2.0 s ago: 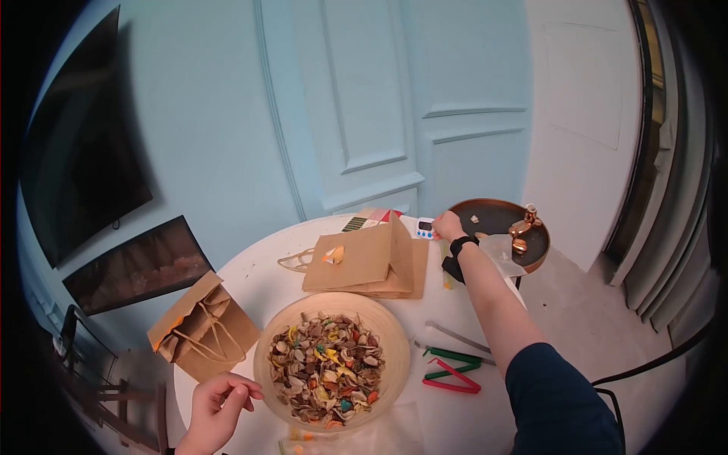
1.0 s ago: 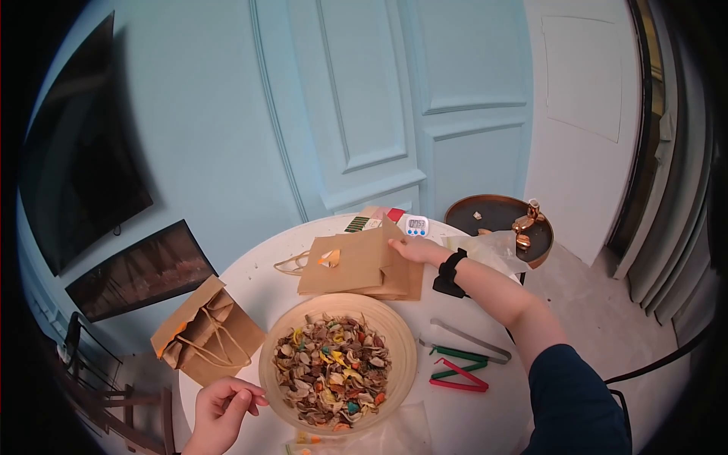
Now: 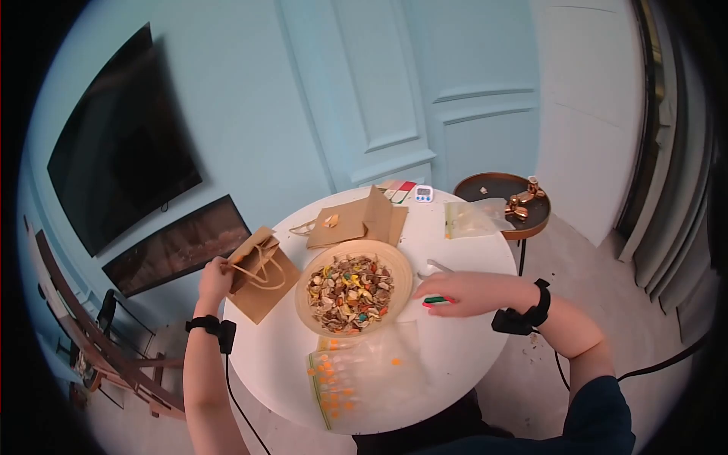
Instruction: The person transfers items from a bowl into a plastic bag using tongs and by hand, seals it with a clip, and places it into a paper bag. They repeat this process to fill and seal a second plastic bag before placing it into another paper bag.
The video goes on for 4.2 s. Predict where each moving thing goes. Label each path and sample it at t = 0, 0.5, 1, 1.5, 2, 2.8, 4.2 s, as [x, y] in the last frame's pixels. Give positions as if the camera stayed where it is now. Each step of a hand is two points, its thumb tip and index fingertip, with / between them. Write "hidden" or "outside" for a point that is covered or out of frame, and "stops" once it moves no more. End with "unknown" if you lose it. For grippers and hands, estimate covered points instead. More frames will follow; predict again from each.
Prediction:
brown paper bag with orange sticker: [262, 275] [243, 305] [263, 365] [262, 367] [263, 373] [240, 364] [223, 336]
left hand: [229, 266]/[222, 257] [191, 279]/[189, 288] [201, 350]/[197, 362] [195, 358]/[196, 369] [198, 363]/[198, 371] [267, 439]/[255, 433] [206, 361]/[210, 362]
right hand: [435, 312]/[418, 297] [370, 331]/[348, 312] [263, 330]/[251, 302] [255, 313]/[256, 312] [236, 338]/[240, 345] [287, 395]/[266, 368] [286, 101]/[248, 104]

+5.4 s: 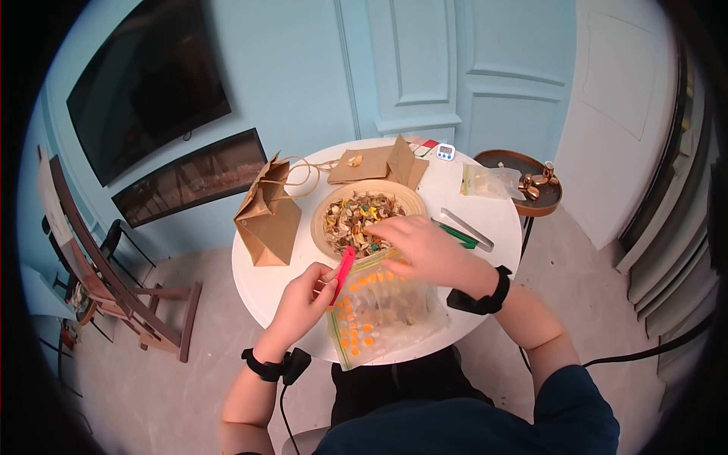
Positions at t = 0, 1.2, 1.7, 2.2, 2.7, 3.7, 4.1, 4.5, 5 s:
zip bag with orange dots: [387, 293] [382, 292] [390, 294] [380, 278] [394, 281] [372, 187] [388, 167] [383, 174] [375, 158]
red sealing clip: [342, 274] [314, 294] [311, 295] stops
left hand: [335, 285]/[334, 281] [302, 304]/[304, 286] [361, 286]/[370, 273] [354, 246]/[359, 244] [370, 300]/[377, 274] [361, 138]/[357, 148] [347, 169]/[348, 177] [350, 195]/[353, 204] [353, 191]/[360, 194]
right hand: [384, 253]/[381, 237] [397, 268]/[388, 254] [399, 271]/[397, 264] [403, 302]/[408, 295] [434, 274]/[423, 259] [411, 199]/[401, 201] [432, 147]/[429, 150] [397, 128]/[400, 133] [371, 105]/[375, 108]

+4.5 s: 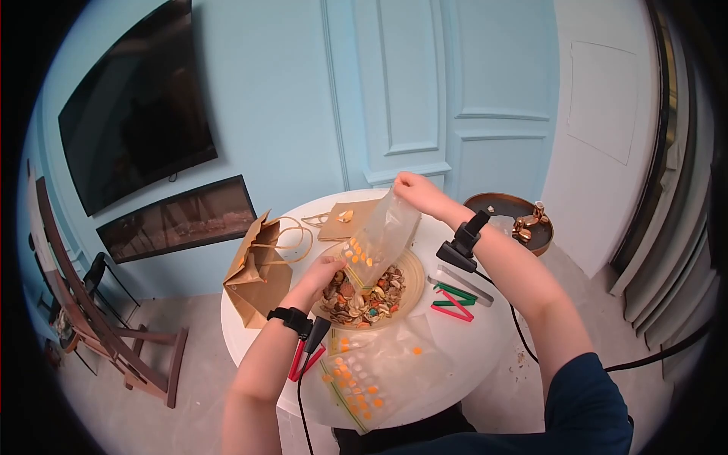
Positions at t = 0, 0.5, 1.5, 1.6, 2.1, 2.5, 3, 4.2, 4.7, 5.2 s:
zip bag with orange dots: [380, 237] [374, 221] [397, 289] [398, 334] [372, 325] [369, 318] [350, 347] [368, 363] [375, 371] [380, 370]
left hand: [346, 259]/[349, 268] [348, 254]/[355, 256] [338, 290]/[341, 296] [341, 321]/[343, 326] [293, 348]/[286, 334] [369, 383]/[390, 376] [364, 384]/[384, 374] [372, 415]/[365, 380] [365, 413]/[363, 376] [241, 268]/[232, 263]
right hand: [395, 188]/[398, 193] [370, 167]/[374, 169] [473, 270]/[446, 264] [460, 293]/[439, 285] [433, 341]/[430, 342] [432, 338]/[430, 337] [411, 358]/[409, 356] [417, 391]/[397, 367] [418, 386]/[401, 356] [452, 368]/[443, 349]

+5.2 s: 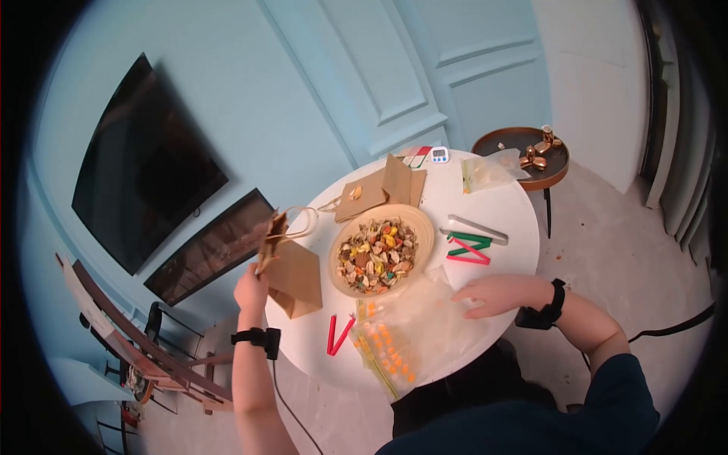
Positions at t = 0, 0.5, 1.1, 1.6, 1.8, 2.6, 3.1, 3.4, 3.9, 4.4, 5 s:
brown paper bag with orange sticker: [290, 271] [263, 218] [298, 209] [264, 202] [294, 223] [298, 238] [298, 230] stops
left hand: [264, 268]/[257, 266] [236, 223]/[243, 228] [275, 206]/[280, 211] [261, 227]/[258, 225] [284, 258]/[287, 242] [281, 281]/[295, 266] [297, 313]/[293, 315] [334, 340]/[332, 341] [340, 312]/[341, 314] [342, 309]/[346, 304] [340, 281]/[344, 283]
right hand: [467, 317]/[458, 299] [479, 300]/[476, 298] [478, 298]/[475, 297] [478, 298]/[476, 296] [478, 298]/[476, 296] [475, 296]/[474, 295] [427, 195]/[424, 198] [422, 165]/[422, 167] [420, 168]/[417, 163] [415, 172]/[418, 168] [416, 172]/[416, 172]

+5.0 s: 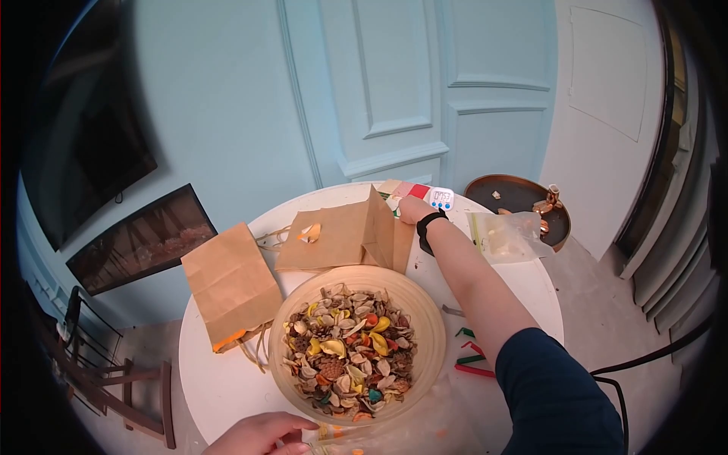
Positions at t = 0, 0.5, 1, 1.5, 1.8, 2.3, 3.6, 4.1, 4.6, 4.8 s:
folded brown paper bags: [344, 237] [339, 238] [320, 242] stops
patterned sticker sheet: [402, 193] [400, 192] [392, 199] [389, 197] [389, 199] [391, 198] [392, 200] [393, 202] [390, 210] [391, 210]
left hand: [312, 444]/[312, 432] [281, 408]/[292, 401] [273, 392]/[288, 392] [258, 387]/[283, 392] [257, 386]/[282, 391] [257, 386]/[281, 392] [257, 383]/[281, 388] [259, 384]/[282, 390] stops
right hand: [404, 214]/[403, 214] [371, 200]/[380, 201] [410, 215]/[407, 212] [401, 213]/[402, 213] [391, 216]/[392, 206] [410, 221]/[408, 217] [408, 213]/[412, 210] [418, 203]/[419, 206] [417, 207]/[418, 207] [418, 213]/[418, 209]

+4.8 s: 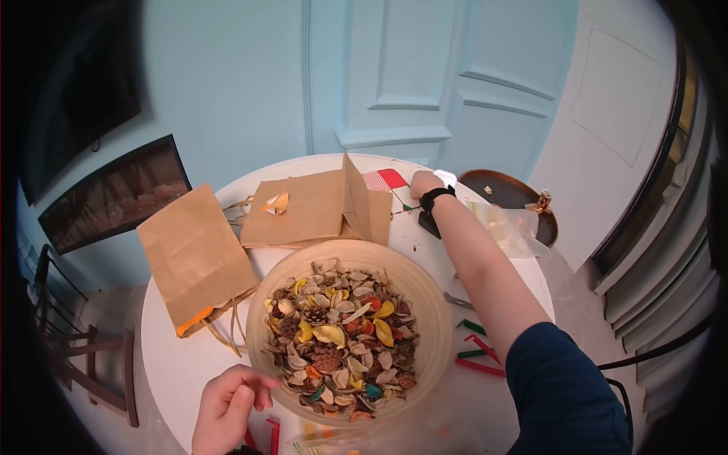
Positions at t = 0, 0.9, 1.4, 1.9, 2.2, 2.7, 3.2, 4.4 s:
patterned sticker sheet: [389, 187] [421, 100] [416, 261] [432, 341] [433, 354] [437, 377] [448, 313] [477, 267]
left hand: [251, 385]/[275, 387] [233, 372]/[259, 381] [244, 377]/[266, 366] [198, 397]/[270, 371] [276, 423]/[284, 399] [301, 444]/[302, 416] [307, 381]/[306, 342] [336, 375]/[326, 317]
right hand: [417, 193]/[417, 189] [451, 100]/[452, 106] [551, 262]/[548, 266] [526, 303]/[525, 306] [536, 308]/[534, 311] [536, 310]/[531, 316] [552, 332]/[466, 324] [486, 369]/[452, 344]

